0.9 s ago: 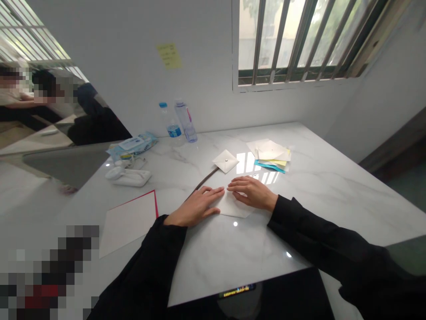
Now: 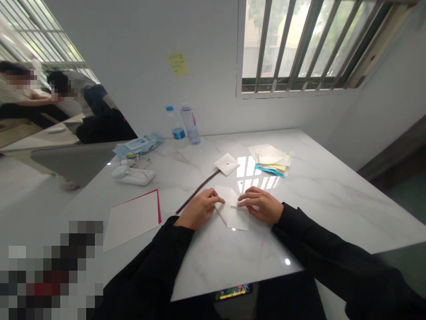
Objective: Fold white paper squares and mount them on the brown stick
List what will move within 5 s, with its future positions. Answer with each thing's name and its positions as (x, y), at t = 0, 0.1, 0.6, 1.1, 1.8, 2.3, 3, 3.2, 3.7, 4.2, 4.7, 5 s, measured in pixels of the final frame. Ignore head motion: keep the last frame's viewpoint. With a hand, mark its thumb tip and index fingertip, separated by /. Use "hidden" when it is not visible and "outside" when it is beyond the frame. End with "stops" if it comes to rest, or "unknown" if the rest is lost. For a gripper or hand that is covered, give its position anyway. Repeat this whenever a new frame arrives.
white paper square with folded corners: (230, 208) (231, 209) (242, 270) (225, 193) stops
left hand: (211, 204)/(224, 205) (213, 212)/(224, 210) (232, 308)/(235, 294) (220, 212)/(221, 215) (218, 205)/(217, 208) (219, 203)/(215, 209) (220, 204)/(216, 209) (220, 205)/(216, 209) (218, 203)/(217, 204) (219, 202)/(223, 202) (215, 204)/(219, 205) (215, 206)/(218, 207)
right hand: (249, 203)/(239, 207) (248, 209)/(237, 213) (263, 305)/(247, 289) (238, 206)/(236, 208) (237, 200)/(239, 202) (237, 199)/(241, 202) (237, 200)/(238, 199) (237, 200)/(234, 195) (235, 201)/(226, 202) stops

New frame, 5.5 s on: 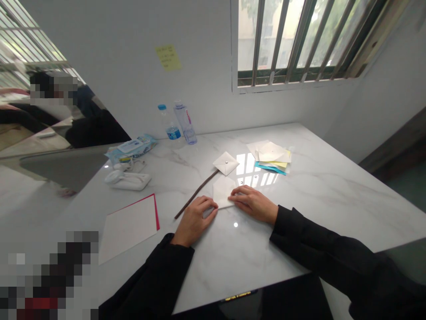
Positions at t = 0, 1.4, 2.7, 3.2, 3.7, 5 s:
left hand: (217, 209)/(218, 211) (217, 207)/(220, 208) (212, 219)/(219, 208) (222, 212)/(227, 198) (228, 219)/(229, 197) (225, 208)/(229, 201)
right hand: (234, 202)/(227, 202) (234, 204)/(228, 203) (234, 204)/(228, 204) (233, 204)/(228, 204) (233, 207)/(226, 204) (238, 218)/(231, 213)

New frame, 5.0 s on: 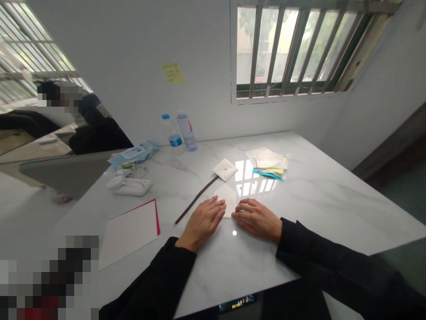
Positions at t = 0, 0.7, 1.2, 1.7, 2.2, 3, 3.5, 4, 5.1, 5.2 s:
white paper square with folded corners: (226, 202) (227, 218) (229, 239) (236, 272) (230, 227) (228, 220) (231, 222) (230, 220) (230, 216) (229, 216)
left hand: (224, 214)/(228, 207) (219, 214)/(227, 212) (224, 248)/(229, 243) unknown
right hand: (236, 223)/(230, 218) (237, 206)/(232, 209) (248, 255)/(239, 249) (254, 286)/(252, 291) (240, 226)/(226, 212) (242, 228)/(232, 221) (242, 226)/(230, 218) (242, 230)/(233, 222) (245, 227)/(242, 227) (245, 227)/(242, 228)

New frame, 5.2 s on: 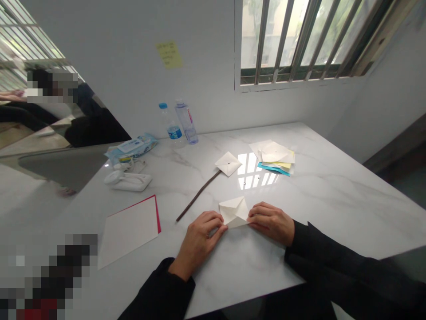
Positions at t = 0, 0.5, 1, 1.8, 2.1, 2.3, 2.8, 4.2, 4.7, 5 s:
left hand: (226, 225)/(224, 233) (223, 226)/(225, 223) (226, 226)/(233, 212) (227, 228)/(234, 227) (228, 230)/(234, 229) (228, 229)/(233, 229) (228, 228)/(234, 227) (229, 227)/(235, 226) (229, 229)/(234, 229) (230, 232)/(235, 230)
right hand: (250, 225)/(248, 225) (247, 217)/(247, 215) (244, 222)/(240, 219) (243, 223)/(235, 217) (244, 224)/(236, 216) (244, 224)/(236, 217) (244, 224)/(237, 217) (245, 223)/(237, 207) (246, 227)/(238, 218) (247, 228)/(237, 215)

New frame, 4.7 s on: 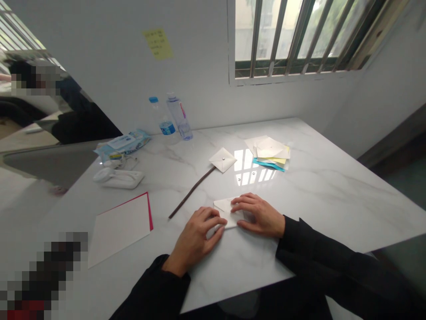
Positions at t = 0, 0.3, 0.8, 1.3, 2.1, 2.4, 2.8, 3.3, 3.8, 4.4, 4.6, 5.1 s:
left hand: (222, 226)/(228, 225) (223, 228)/(228, 227) (222, 231)/(227, 222) (226, 233)/(225, 237) (224, 227)/(222, 233) (222, 226)/(223, 225) (223, 226)/(231, 225) stops
right hand: (239, 223)/(231, 215) (240, 224)/(230, 212) (240, 227)/(238, 220) (244, 228)/(247, 226) (244, 226)/(249, 227) (244, 224)/(248, 226) (245, 222)/(242, 221) (244, 228)/(244, 227) stops

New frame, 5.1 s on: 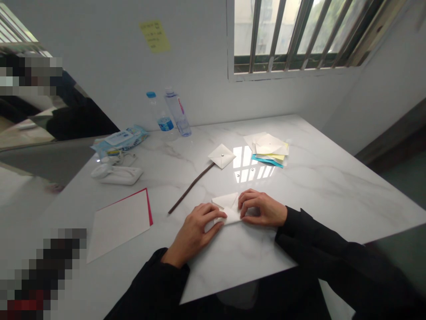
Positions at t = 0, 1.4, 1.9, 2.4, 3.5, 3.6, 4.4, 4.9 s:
left hand: (223, 222)/(228, 219) (223, 224)/(228, 224) (222, 226)/(227, 227) (222, 225)/(228, 225) (221, 235)/(221, 237) stops
right hand: (243, 220)/(243, 221) (244, 220)/(237, 221) (243, 222)/(238, 223) (244, 222)/(239, 222) (241, 232)/(244, 226) (242, 234)/(245, 227) (241, 231)/(243, 227) (242, 227)/(245, 226)

